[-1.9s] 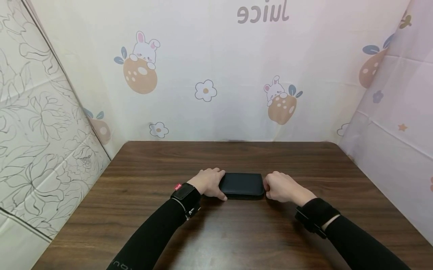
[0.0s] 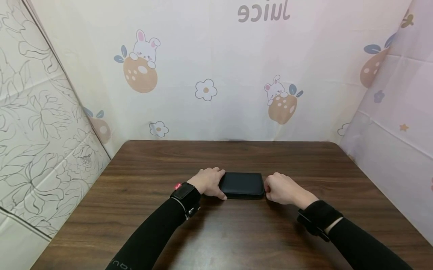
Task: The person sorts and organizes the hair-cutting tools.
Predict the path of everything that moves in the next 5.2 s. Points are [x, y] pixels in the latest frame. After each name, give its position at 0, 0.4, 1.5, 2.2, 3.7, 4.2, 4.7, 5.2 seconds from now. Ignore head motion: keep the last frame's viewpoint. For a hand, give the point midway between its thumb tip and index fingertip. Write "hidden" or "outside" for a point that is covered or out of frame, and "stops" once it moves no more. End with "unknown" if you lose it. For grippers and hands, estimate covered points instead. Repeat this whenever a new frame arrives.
right hand: [276, 195] [275, 196] [274, 198] [273, 198] [272, 199] [271, 200] [266, 202] [264, 202]

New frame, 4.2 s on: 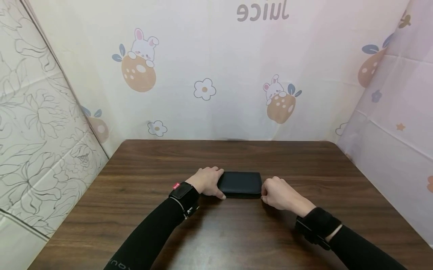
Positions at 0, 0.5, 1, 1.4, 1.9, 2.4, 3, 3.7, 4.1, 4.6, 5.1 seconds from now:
right hand: [270, 199] [264, 201] [263, 201] [261, 201] [261, 201] [260, 201] [255, 202] [254, 202] [252, 202] [250, 202] [247, 202]

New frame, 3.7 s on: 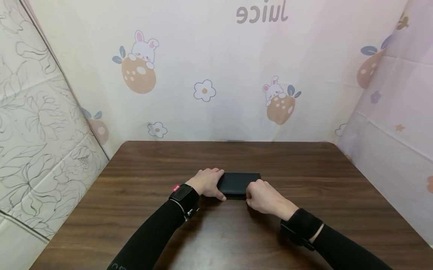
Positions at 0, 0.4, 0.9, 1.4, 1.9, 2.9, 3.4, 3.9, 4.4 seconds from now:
right hand: [255, 203] [253, 203] [250, 203] [247, 203] [242, 203] [245, 204] stops

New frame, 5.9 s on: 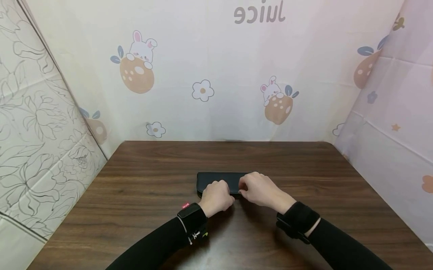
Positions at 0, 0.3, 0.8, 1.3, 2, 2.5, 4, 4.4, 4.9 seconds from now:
left hand: [234, 203] [234, 201] [235, 201] [235, 203] [235, 199] [234, 202] [228, 202] [226, 203] [223, 203]
right hand: [247, 193] [246, 189] stops

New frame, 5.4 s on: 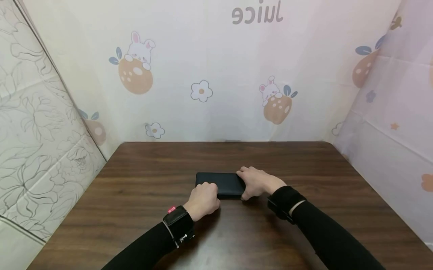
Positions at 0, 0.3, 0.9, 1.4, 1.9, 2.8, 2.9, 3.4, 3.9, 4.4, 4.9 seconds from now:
left hand: [221, 203] [221, 203] [220, 203] [218, 203] [216, 202] [215, 202] [215, 202] [210, 201] [209, 202] stops

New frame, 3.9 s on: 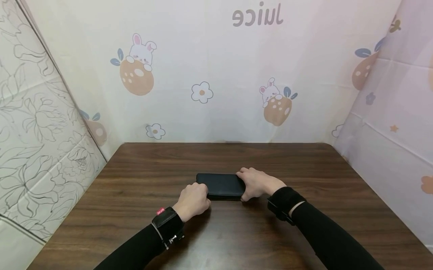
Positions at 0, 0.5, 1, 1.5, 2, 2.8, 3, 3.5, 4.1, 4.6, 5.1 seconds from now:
left hand: [209, 202] [208, 202] [206, 202] [204, 201] [203, 200] [202, 200] [200, 198] [199, 197] stops

